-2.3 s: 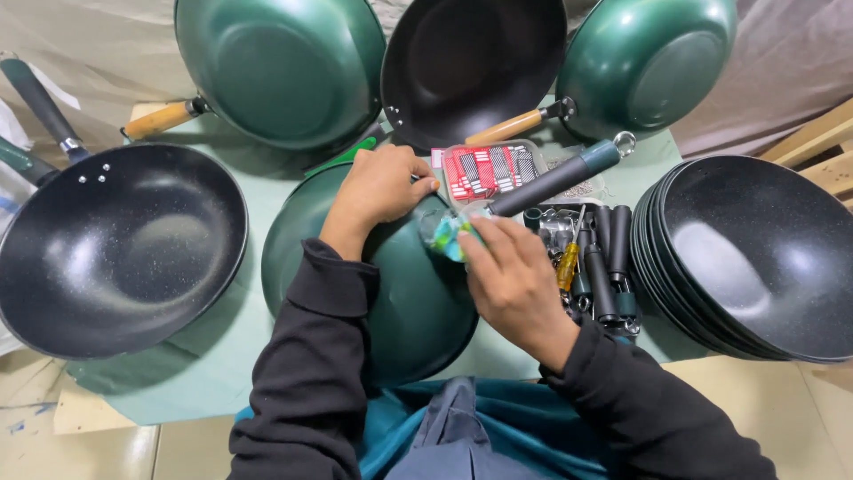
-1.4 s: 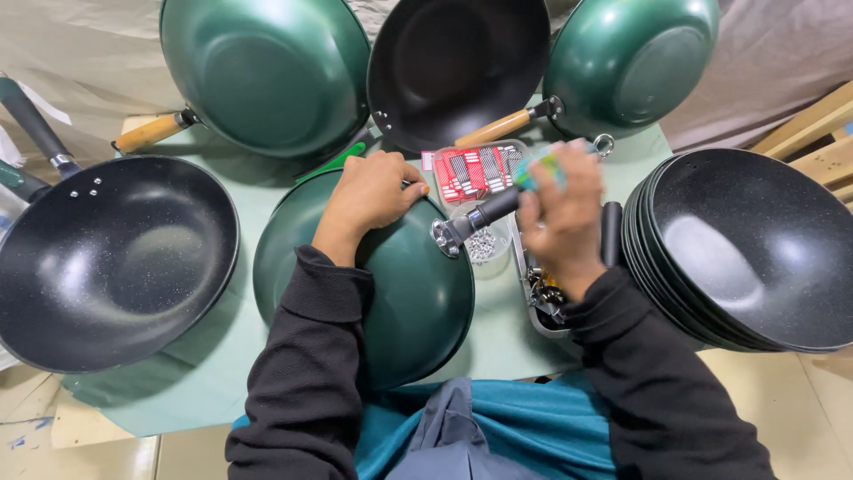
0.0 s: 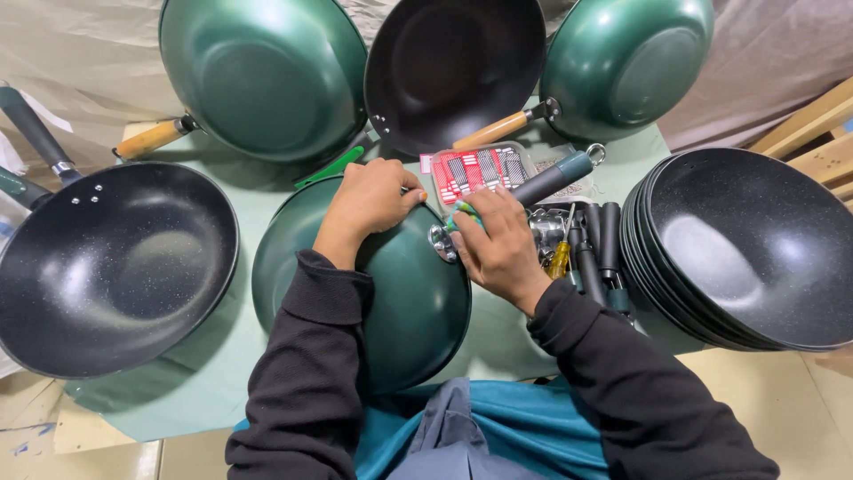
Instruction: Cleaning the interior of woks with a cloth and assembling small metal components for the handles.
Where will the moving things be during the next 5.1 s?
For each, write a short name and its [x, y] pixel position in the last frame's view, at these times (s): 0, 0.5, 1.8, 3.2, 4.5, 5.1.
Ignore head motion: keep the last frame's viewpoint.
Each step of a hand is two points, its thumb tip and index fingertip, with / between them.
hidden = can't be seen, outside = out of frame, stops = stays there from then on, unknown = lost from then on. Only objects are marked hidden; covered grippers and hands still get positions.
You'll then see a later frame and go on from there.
green and turquoise patterned cloth: [461, 217] [534, 171] [513, 184] [529, 252] [536, 281] [488, 201]
right hand: [451, 232]/[454, 211] [533, 177]/[535, 167] [517, 186]/[518, 180] [471, 261]/[449, 249] [468, 253]/[466, 244] [497, 206]/[493, 195]

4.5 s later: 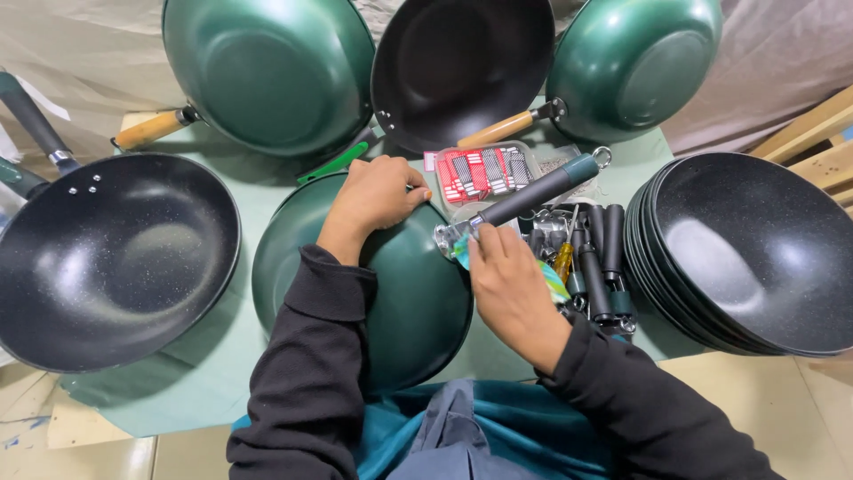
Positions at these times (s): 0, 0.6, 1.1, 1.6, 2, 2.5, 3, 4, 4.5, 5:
green wok with black interior and grey-green handle: [364, 280] [361, 283] [363, 283] [365, 283] [364, 280] [380, 274] [354, 283] [381, 294] stops
green and turquoise patterned cloth: [544, 277] [487, 196] [555, 170] [486, 207] [542, 186] [530, 255] [582, 295] [528, 278] [538, 253] [463, 253]
left hand: [421, 190]/[413, 207] [422, 195]/[419, 207] [426, 195]/[420, 207] [425, 197]/[418, 213] [433, 198]/[423, 216] [475, 219]/[470, 217] [484, 255]/[477, 254] [481, 324]/[474, 291] [392, 291]/[372, 277] [282, 290]/[270, 252]
right hand: [475, 249]/[473, 239] [505, 202]/[501, 190] [567, 181]/[556, 170] [482, 216]/[494, 196] [536, 193]/[557, 179] [533, 278]/[528, 250] [536, 263]/[534, 249] [520, 250]/[514, 253] [492, 237]/[514, 231] [456, 260]/[463, 234]

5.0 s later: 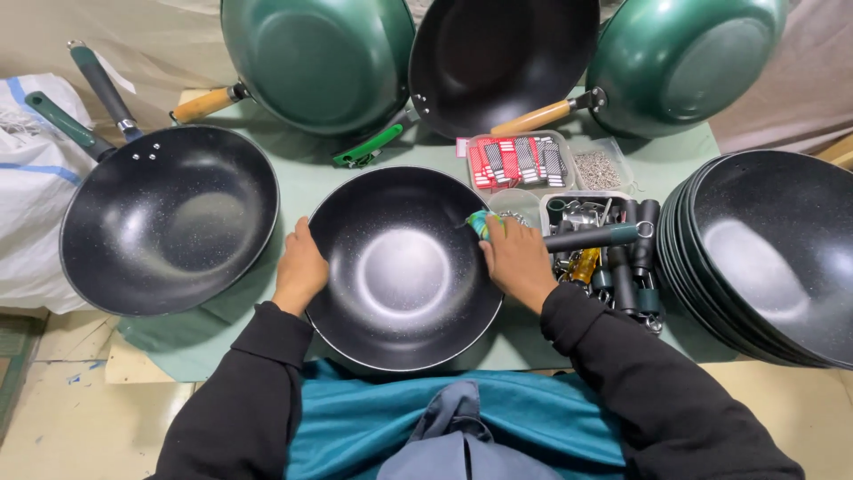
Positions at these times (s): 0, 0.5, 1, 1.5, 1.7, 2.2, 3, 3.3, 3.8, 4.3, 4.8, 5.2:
green wok with black interior and grey-green handle: [403, 268] [405, 266] [402, 266] [401, 267] [402, 266] [409, 272] [411, 273] [421, 265] [434, 230] [435, 231] [391, 258] [339, 285]
green and turquoise patterned cloth: [481, 224] [517, 216] [632, 191] [516, 306] [528, 336] stops
left hand: [310, 258]/[301, 221] [307, 259]/[302, 223] [305, 256]/[300, 229] [304, 257]/[300, 231] [303, 255]/[300, 242] [320, 248]/[302, 245] [331, 232]/[319, 228] [326, 213]/[324, 247] [308, 204]/[314, 250] [328, 272]/[332, 287] [286, 325]/[296, 348] [255, 381]/[270, 391]
right hand: [481, 241]/[490, 215] [522, 217]/[536, 214] [646, 194]/[649, 181] [528, 297]/[514, 286] [493, 300]/[498, 284] [503, 257]/[511, 241] [501, 259]/[497, 229] [516, 236]/[513, 212] [526, 246]/[545, 236] [537, 237]/[546, 233] [519, 271]/[528, 229] [468, 260]/[462, 216]

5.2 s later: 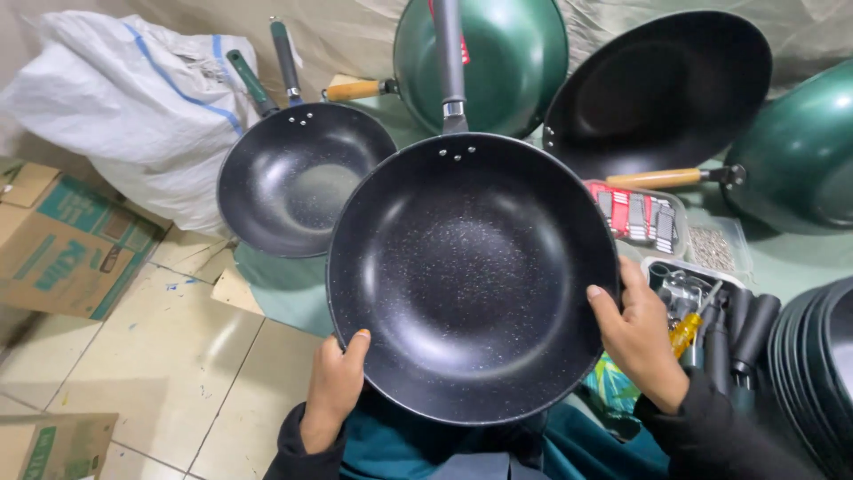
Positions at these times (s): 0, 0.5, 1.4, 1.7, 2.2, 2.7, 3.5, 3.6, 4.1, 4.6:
green wok with black interior and grey-green handle: [472, 277] [377, 240] [301, 170] [306, 174] [306, 177] [305, 177] [300, 174] stops
left hand: [362, 337]/[367, 351] [285, 315]/[295, 329] [221, 216]/[235, 231] [220, 210]/[235, 225] [221, 213]/[234, 232] [218, 216]/[234, 239] [294, 241]/[313, 260] [327, 245]/[340, 263] [455, 268]/[455, 289] [612, 299]/[604, 317]
right hand: [596, 295]/[601, 253] [481, 222]/[477, 193] [379, 141]/[381, 125] [378, 143]/[385, 126] [375, 144]/[382, 126] [378, 146]/[385, 127] [376, 194]/[392, 176] [384, 206]/[393, 187] [479, 261]/[472, 255] [650, 301]/[638, 293]

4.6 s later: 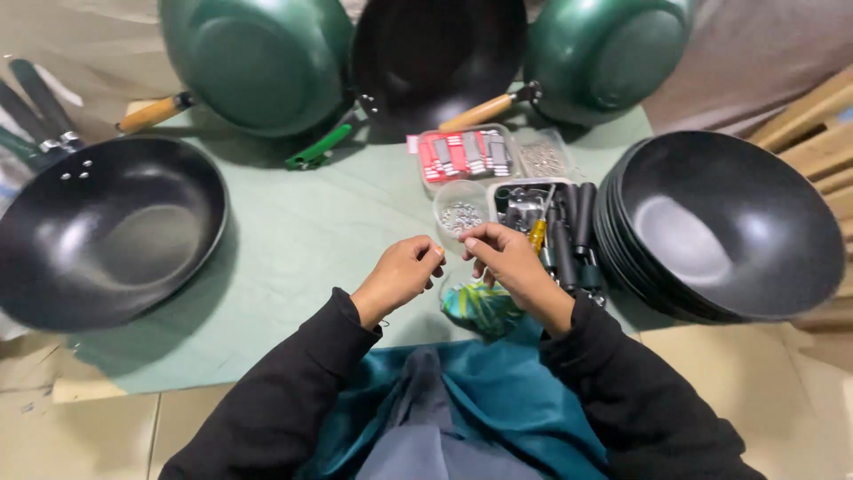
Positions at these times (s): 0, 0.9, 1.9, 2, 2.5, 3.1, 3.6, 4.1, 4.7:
black speckled wok without a handle: [733, 224] [733, 224] [733, 224] [756, 246] stops
left hand: [438, 251]/[441, 268] [662, 267]/[656, 281] [664, 271]/[656, 285] [664, 270]/[655, 285] [666, 271]/[653, 285] [672, 274]/[657, 285] [681, 252]/[661, 273] [705, 243]/[671, 275] [683, 246]/[664, 272]
right hand: [468, 241]/[462, 238] [706, 296]/[715, 288] [692, 289]/[688, 296] [688, 287]/[687, 294] [680, 284]/[689, 290] [682, 286]/[694, 291] [691, 288]/[701, 289] [715, 278]/[722, 282] [745, 303]/[761, 310]

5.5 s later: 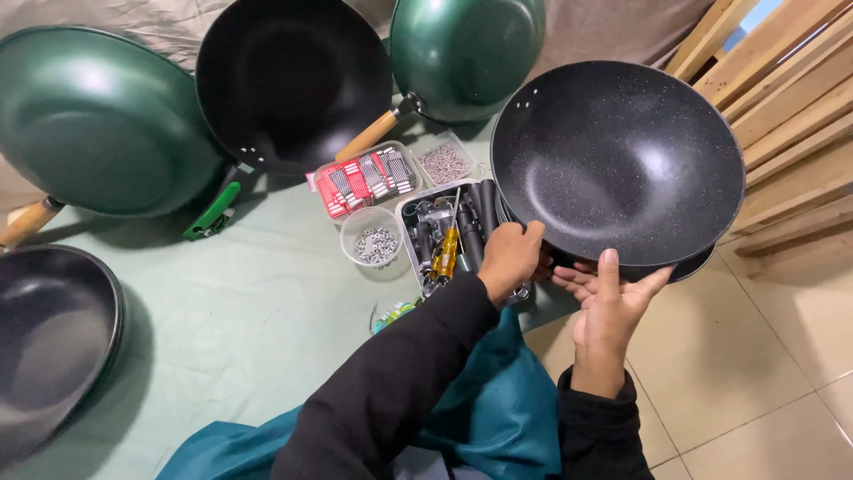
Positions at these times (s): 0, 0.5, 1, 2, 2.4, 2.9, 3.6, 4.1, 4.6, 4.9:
black speckled wok without a handle: [617, 164] [616, 152] [616, 146] [593, 138] [533, 124] [416, 146] [270, 246] [251, 289] [240, 305] [234, 306]
left hand: [545, 229]/[544, 263] [543, 231]/[536, 268] [532, 227]/[536, 248] [514, 232]/[518, 250] [478, 235]/[490, 256] [406, 269]/[424, 283] [326, 330]/[352, 336] [318, 352]/[344, 357] [309, 361]/[337, 358] [307, 356]/[343, 353]
right hand: [617, 250]/[677, 258] [611, 248]/[661, 241] [607, 255]/[661, 241] [595, 253]/[623, 239] [556, 237]/[585, 218] [479, 240]/[499, 216] [369, 278]/[377, 254] [340, 299]/[342, 276] [325, 308]/[326, 284] [313, 311]/[321, 292]

